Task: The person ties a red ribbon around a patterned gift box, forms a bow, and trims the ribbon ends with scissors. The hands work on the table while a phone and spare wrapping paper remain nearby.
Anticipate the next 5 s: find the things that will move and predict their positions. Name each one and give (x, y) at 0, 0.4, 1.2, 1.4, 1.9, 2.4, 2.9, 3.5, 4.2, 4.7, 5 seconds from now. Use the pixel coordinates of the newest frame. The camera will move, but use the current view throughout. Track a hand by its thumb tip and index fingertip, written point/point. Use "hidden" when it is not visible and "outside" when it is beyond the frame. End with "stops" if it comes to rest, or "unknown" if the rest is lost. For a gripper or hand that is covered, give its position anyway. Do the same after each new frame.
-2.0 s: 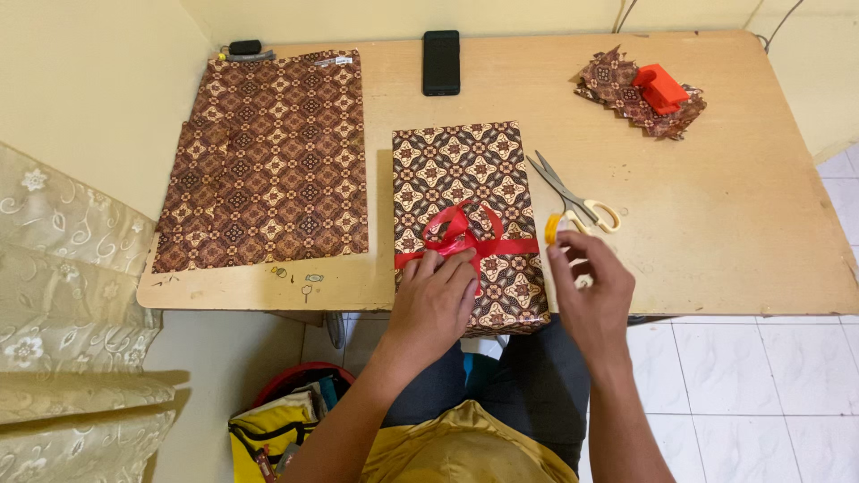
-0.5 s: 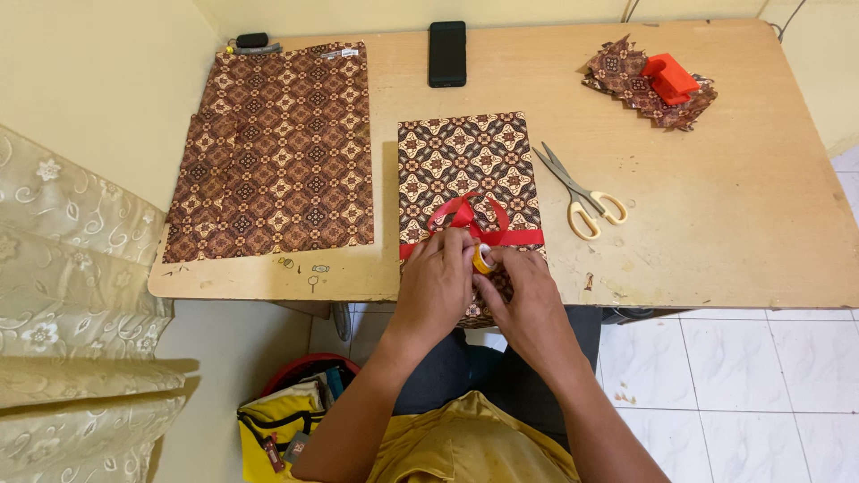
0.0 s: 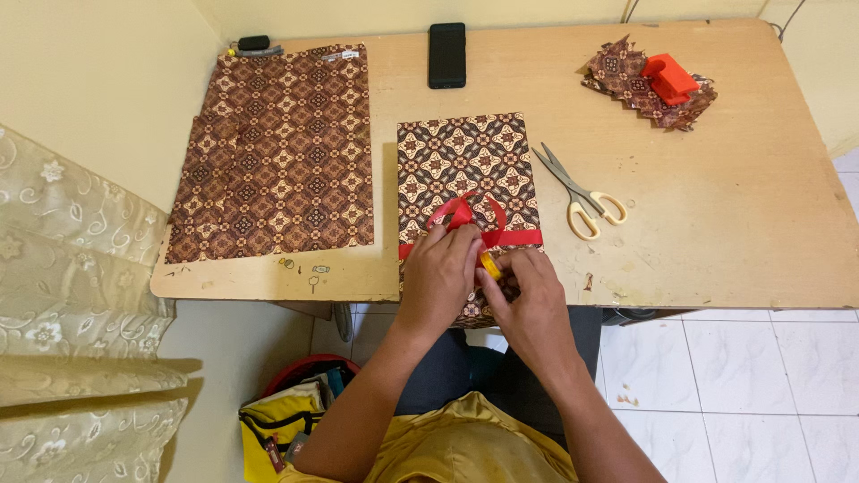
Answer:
small yellow tape roll: (490, 264) (493, 260) (495, 260) (493, 259) (492, 258) (495, 257) (503, 273) (504, 272) (503, 272) (502, 279) (480, 277)
cream-handled scissors: (580, 193) (580, 193) (580, 193) (580, 193) (580, 193) (580, 193) (580, 193) (580, 193) (580, 193) (583, 195) (595, 227)
left hand: (479, 242)/(476, 238) (480, 237)/(477, 235) (479, 243)/(477, 230) (478, 242)/(475, 231) (475, 247)/(476, 233) (474, 264)/(478, 238) (487, 285)/(476, 243) (490, 294)/(480, 249) (512, 291)/(493, 254) (512, 297)/(495, 258) (487, 293)/(475, 253)
right hand: (483, 277)/(500, 268) (486, 272)/(492, 245) (488, 266)/(493, 237) (488, 266)/(490, 243) (486, 267)/(487, 243) (488, 269)/(491, 242) (499, 286)/(515, 275) (501, 290)/(516, 273) (518, 304)/(520, 277) (589, 237)/(601, 198) (605, 261)/(618, 232)

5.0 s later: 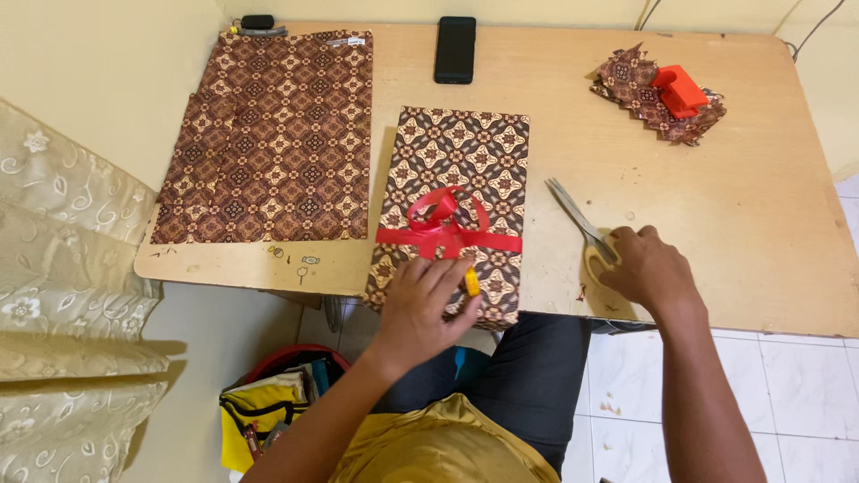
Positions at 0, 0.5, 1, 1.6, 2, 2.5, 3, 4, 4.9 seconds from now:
small yellow tape roll: (471, 282) (457, 281) (461, 282) (464, 284) (463, 284) (464, 284) (463, 284) (465, 294) (415, 290)
cream-handled scissors: (593, 236) (583, 261) (532, 244) (524, 244) (524, 246) (526, 248) (523, 248) (545, 260) (574, 240)
left hand: (477, 298)/(468, 257) (465, 298)/(451, 257) (466, 299)/(455, 258) (468, 301)/(457, 258) (468, 301)/(457, 258) (468, 302)/(457, 261) (469, 301)/(457, 260) (476, 311)/(461, 273) (425, 303)/(409, 266)
right hand: (601, 271)/(616, 242) (596, 276)/(591, 239) (570, 265)/(547, 218) (558, 258)/(529, 223) (560, 260)/(531, 227) (557, 261)/(530, 228) (557, 261)/(527, 228) (576, 282)/(553, 238) (572, 267)/(585, 250)

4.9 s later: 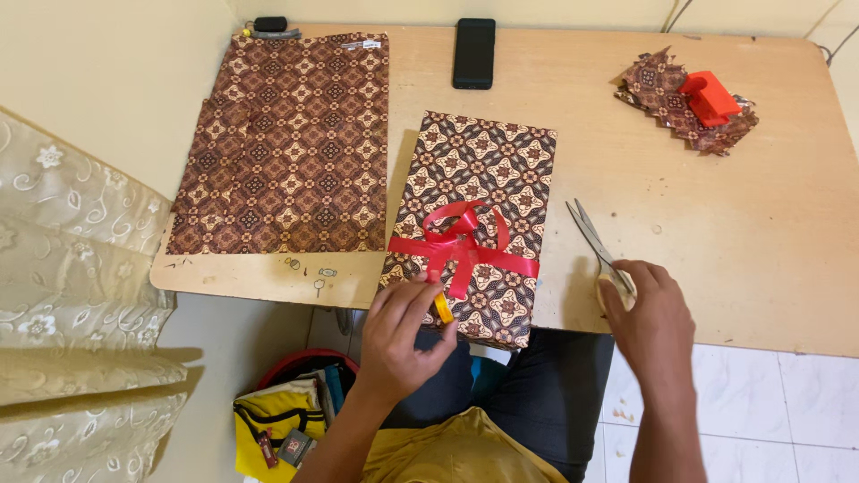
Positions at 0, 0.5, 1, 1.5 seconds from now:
small yellow tape roll: (442, 307) (467, 328) (478, 326) (476, 305)
patterned gift box with red ribbon: (471, 225) (476, 223) (490, 225) (494, 216)
left hand: (451, 320)/(436, 283) (475, 340)/(465, 301) (485, 343)/(476, 300) (484, 322)/(477, 280)
right hand: (599, 281)/(612, 263) (503, 331)/(527, 264) (501, 317)/(493, 277) (505, 311)/(487, 278)

